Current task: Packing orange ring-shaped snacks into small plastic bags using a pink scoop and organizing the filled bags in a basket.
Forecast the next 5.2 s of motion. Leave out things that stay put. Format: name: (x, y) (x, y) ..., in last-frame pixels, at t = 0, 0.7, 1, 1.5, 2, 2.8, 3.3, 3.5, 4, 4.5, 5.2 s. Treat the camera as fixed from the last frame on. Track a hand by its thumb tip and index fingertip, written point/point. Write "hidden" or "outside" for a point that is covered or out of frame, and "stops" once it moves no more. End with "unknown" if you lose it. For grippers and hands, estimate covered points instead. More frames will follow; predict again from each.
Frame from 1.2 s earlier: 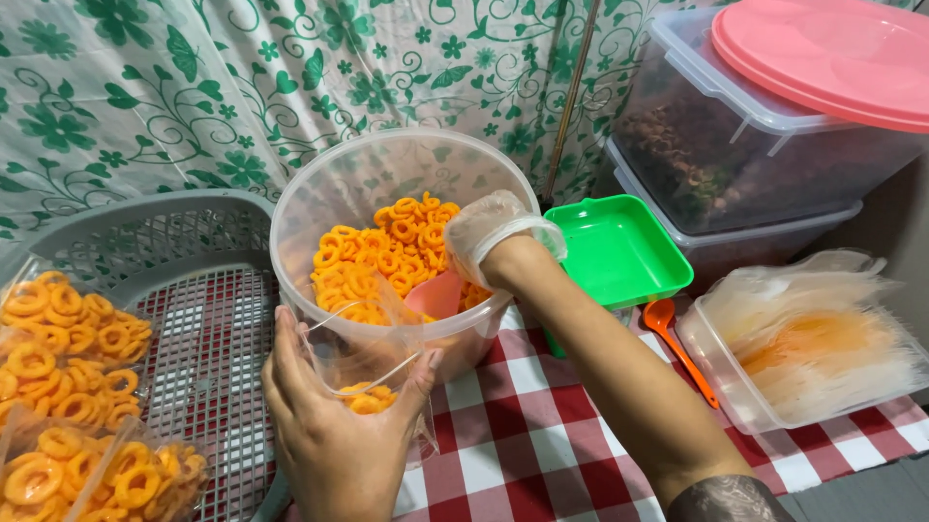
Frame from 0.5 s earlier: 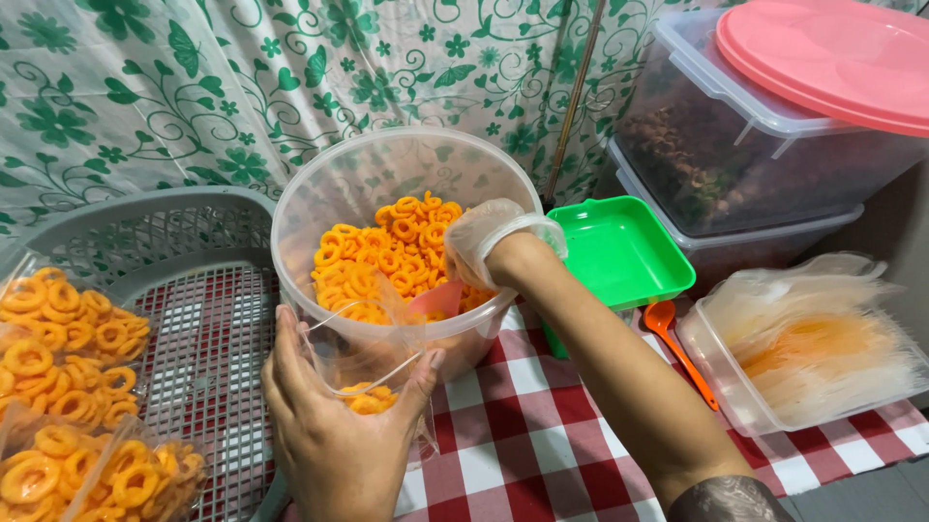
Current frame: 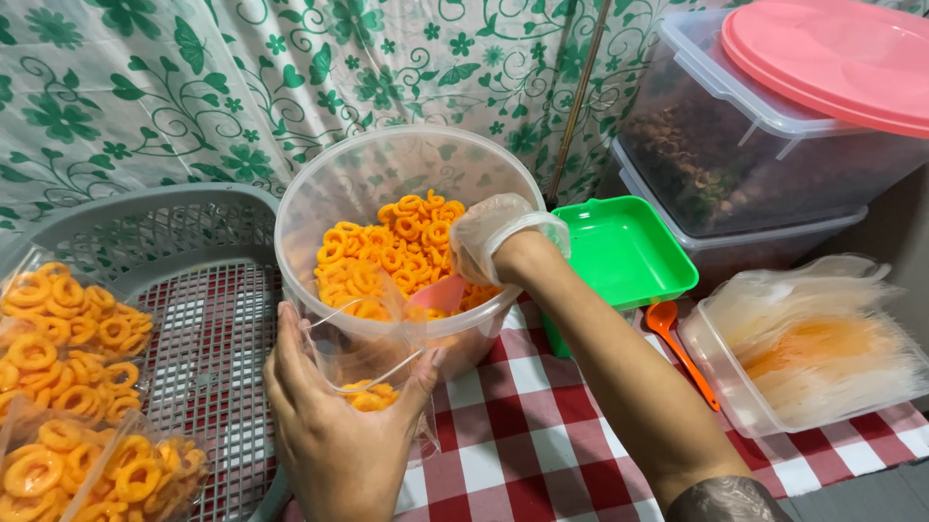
pink plastic scoop: (441, 294) (421, 282) (417, 259) (435, 214) (422, 249) (394, 262) (426, 244) (428, 266) (429, 292) (427, 301) (420, 298)
small clear plastic bag partly filled with snacks: (373, 371) (369, 368) (368, 367) (371, 364) (377, 361) (374, 349) (366, 353) (367, 351) (368, 357) stops
scoopful of orange snack rings: hidden (387, 299) (376, 272) (388, 221) (374, 277) hidden hidden hidden hidden hidden hidden
left hand: (433, 357)/(277, 313) (430, 355)/(274, 310) (432, 356)/(275, 310) (443, 351)/(289, 313) (448, 348)/(289, 308) (441, 340)/(283, 308) (428, 343)/(269, 309) stops
right hand: (470, 251)/(488, 260) (451, 253)/(456, 257) (441, 229)/(457, 240) (480, 193)/(497, 198) (465, 200)/(495, 216) (441, 240)/(464, 257) (469, 233)/(474, 243) (469, 238)/(473, 246) (457, 261)/(472, 263) (466, 266)/(454, 280) (458, 270)/(449, 278)

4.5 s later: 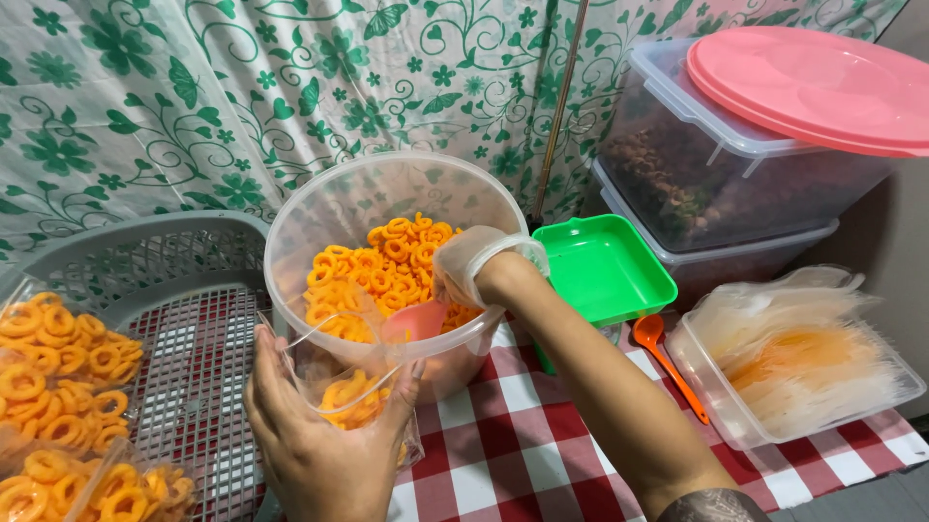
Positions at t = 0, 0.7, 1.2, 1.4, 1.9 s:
pink plastic scoop: (417, 320) (409, 317) (394, 273) (402, 241) (401, 264)
small clear plastic bag partly filled with snacks: (351, 377) (352, 377) (355, 376) (361, 380) (373, 373)
scoopful of orange snack rings: hidden (364, 326) (357, 288) (363, 250) (353, 279)
left hand: (415, 365)/(258, 332) (413, 365)/(257, 332) (417, 366)/(266, 330) (422, 372)/(275, 328) (430, 363)/(286, 325)
right hand: (453, 285)/(442, 299) (446, 288)/(437, 297) (429, 250)/(440, 256) (439, 220)/(458, 233) (479, 248)/(490, 257)

